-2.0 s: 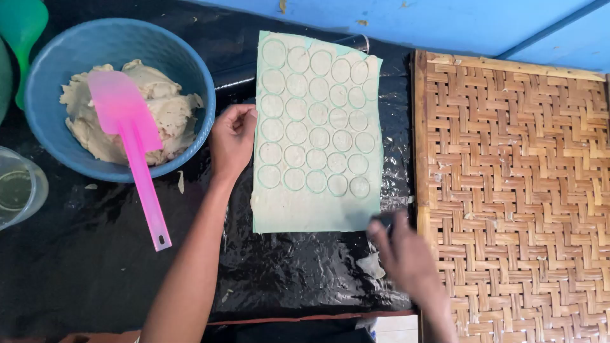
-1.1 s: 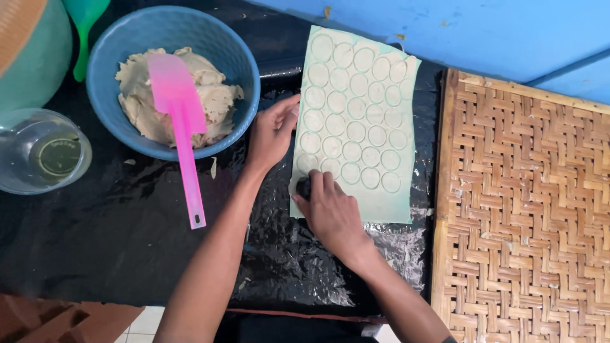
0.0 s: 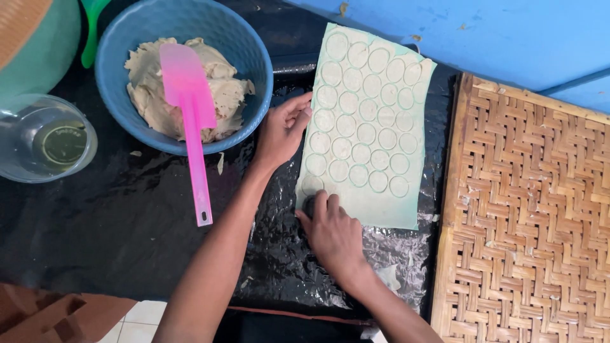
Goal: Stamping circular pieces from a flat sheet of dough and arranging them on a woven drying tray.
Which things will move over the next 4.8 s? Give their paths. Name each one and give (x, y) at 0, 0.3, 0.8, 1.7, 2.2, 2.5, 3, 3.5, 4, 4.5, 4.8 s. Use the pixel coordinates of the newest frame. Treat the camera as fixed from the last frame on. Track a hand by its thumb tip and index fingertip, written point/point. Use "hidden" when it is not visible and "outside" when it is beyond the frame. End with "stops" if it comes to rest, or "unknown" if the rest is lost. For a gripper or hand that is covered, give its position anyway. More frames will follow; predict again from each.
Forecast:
small black round cutter: (311, 205) (310, 204) (340, 193) (355, 186) (359, 195) (358, 196) (392, 208) (382, 206) (423, 216) (406, 207) (404, 204)
green mat with flat dough sheet: (365, 128) (365, 127) (367, 129) (369, 131) (370, 132) stops
left hand: (310, 110)/(314, 95) (308, 110)/(313, 94) (310, 110)/(315, 94) (309, 116)/(304, 85) (310, 116)/(304, 83) (311, 116)/(304, 84) (313, 118)/(307, 86) stops
right hand: (295, 213)/(321, 199) (295, 216)/(318, 197) (329, 200)/(350, 181) (340, 189)/(361, 180) (343, 199)/(366, 191) (342, 202)/(365, 193) (379, 211)/(400, 198) (368, 208)/(389, 204) (410, 216)/(430, 208) (391, 210)/(413, 213) (393, 206)/(414, 207)

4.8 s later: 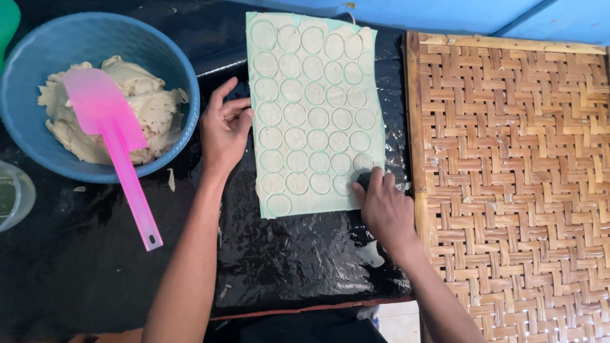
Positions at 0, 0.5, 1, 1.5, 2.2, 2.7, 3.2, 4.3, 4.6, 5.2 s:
small black round cutter: (364, 180) (303, 199) (301, 200) (390, 203) (395, 121) (397, 125) stops
green mat with flat dough sheet: (317, 115) (314, 111) (315, 113) (316, 118) (320, 157) (320, 153) (320, 147) (326, 158) stops
pink spatula: (115, 143) (115, 143) (115, 143) (115, 143) (115, 143) (115, 143) (173, 130) (326, 166) (332, 173) (327, 174)
left hand: (251, 111)/(236, 80) (250, 112)/(233, 81) (250, 113)/(234, 81) (248, 111)/(238, 84) (247, 160)/(259, 151) (241, 170)/(243, 153) (247, 147)/(252, 150) (238, 137)/(260, 118) stops
right hand: (358, 182)/(380, 178) (293, 210)/(311, 188) (292, 208)/(314, 188) (379, 203)/(400, 192) (383, 121)/(409, 105) (153, 182)/(181, 130) (202, 201)/(190, 143) (339, 190)/(337, 168) (332, 195)/(341, 185) (329, 199)/(333, 183)

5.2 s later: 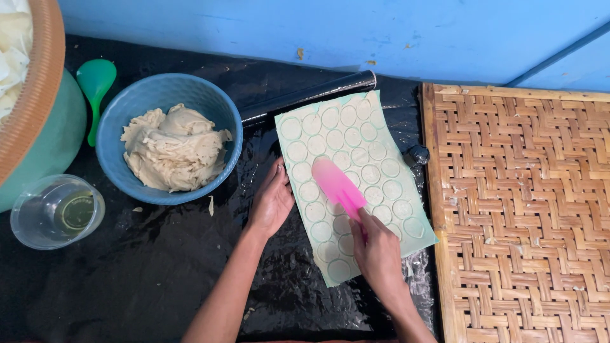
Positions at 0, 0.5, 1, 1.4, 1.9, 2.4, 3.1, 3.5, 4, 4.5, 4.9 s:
pink spatula: (353, 203) (350, 200) (350, 199) (348, 200) (351, 197) (347, 202) (461, 152) (454, 138) (457, 139) (457, 143) (421, 158)
round dough piece: (302, 171) (302, 171) (302, 171) (301, 174) (302, 175) (302, 178) (435, 115) (429, 103) stops
left hand: (279, 167)/(294, 152) (279, 168)/(294, 153) (278, 170)/(295, 156) (277, 169)/(295, 155) (276, 169)/(294, 155) (284, 174)/(295, 156) (290, 183)/(300, 163) (290, 183)/(300, 164) (292, 182)/(300, 163) (288, 174)/(297, 153) (284, 173)/(293, 153)
right hand: (353, 222)/(358, 208) (352, 217)/(356, 203) (353, 213)/(359, 201) (354, 216)/(359, 206) (356, 214)/(361, 202) (355, 218)/(348, 213) (462, 163)/(470, 161) (457, 144)/(462, 145) (457, 147)/(460, 151) (455, 159)/(462, 153) (413, 172)/(424, 173)

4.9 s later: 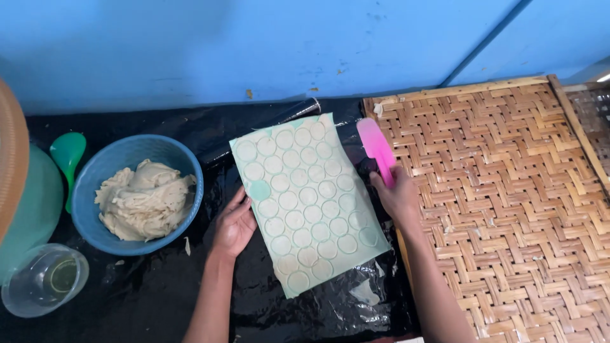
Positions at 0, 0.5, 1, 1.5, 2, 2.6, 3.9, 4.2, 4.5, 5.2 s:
small black round cutter: (368, 168) (355, 134) (356, 115) stops
green mat with flat dough sheet: (308, 202) (310, 201) (314, 198) (314, 198) (315, 199) (316, 199) (313, 200) (311, 198) (313, 199) (331, 205)
pink spatula: (383, 159) (368, 135) (320, 184) (312, 182) (311, 184) (308, 188) (416, 140) (418, 140) (403, 166) (411, 189)
round dough piece: (254, 171) (254, 171) (254, 171) (254, 171) (254, 171) (265, 165) (386, 112) (384, 117) stops
left hand: (248, 199)/(256, 177) (252, 197)/(260, 176) (254, 191)/(261, 169) (256, 191)/(262, 169) (256, 192)/(262, 170) (256, 191)/(263, 170) (258, 191)/(265, 172) (253, 189)/(264, 176) (255, 188)/(266, 176) (270, 184)/(279, 175)
right hand: (373, 174)/(386, 173) (359, 153)/(360, 143) (324, 196)/(328, 190) (317, 194)/(320, 189) (317, 192)/(318, 189) (315, 194)/(310, 203) (415, 145)/(418, 146) (407, 153)/(422, 149) (405, 176)/(403, 178) (411, 201)/(397, 204)

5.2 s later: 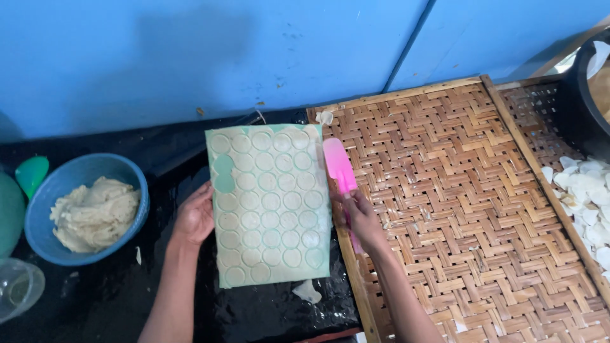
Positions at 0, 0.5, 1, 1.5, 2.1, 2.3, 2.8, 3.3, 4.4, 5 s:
pink spatula: (345, 182) (349, 183) (284, 174) (272, 163) (271, 163) (270, 163) (271, 166) (358, 141) (359, 141) (293, 166)
round dough piece: (221, 144) (221, 144) (221, 144) (221, 144) (221, 144) (221, 144) (245, 141) (336, 110) (325, 111) (325, 111)
left hand: (209, 188)/(219, 179) (220, 176)/(230, 167) (217, 175)/(227, 157) (218, 176)/(228, 159) stops
right hand: (345, 194)/(334, 197) (346, 199)/(338, 197) (285, 189)/(289, 187) (270, 175)/(275, 175) (269, 172)/(274, 174) (270, 171)/(275, 176) (271, 177)/(271, 187) (356, 148)/(356, 157) (357, 149)/(363, 149) (292, 177)/(298, 174)

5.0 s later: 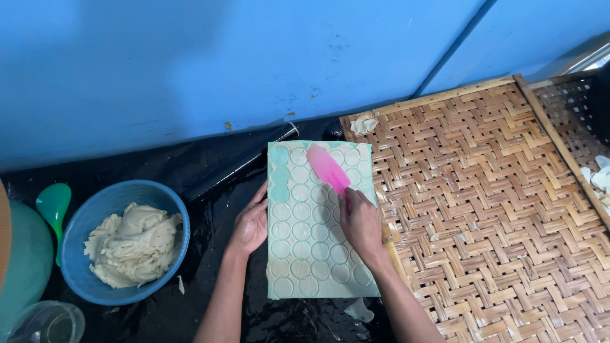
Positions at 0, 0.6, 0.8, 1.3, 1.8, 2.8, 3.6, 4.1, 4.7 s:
pink spatula: (340, 184) (338, 185) (339, 184) (334, 185) (395, 157) (409, 148) (360, 183) (355, 185) (352, 185)
round dough piece: (298, 155) (298, 155) (298, 155) (295, 158) (369, 126) (380, 121) stops
right hand: (342, 196)/(345, 191) (341, 196)/(344, 195) (339, 195)/(343, 195) (335, 196)/(336, 198) (392, 168)/(389, 177) (405, 153)/(413, 160) (360, 195)/(366, 190) (356, 198)/(360, 195) (355, 199)/(352, 198)

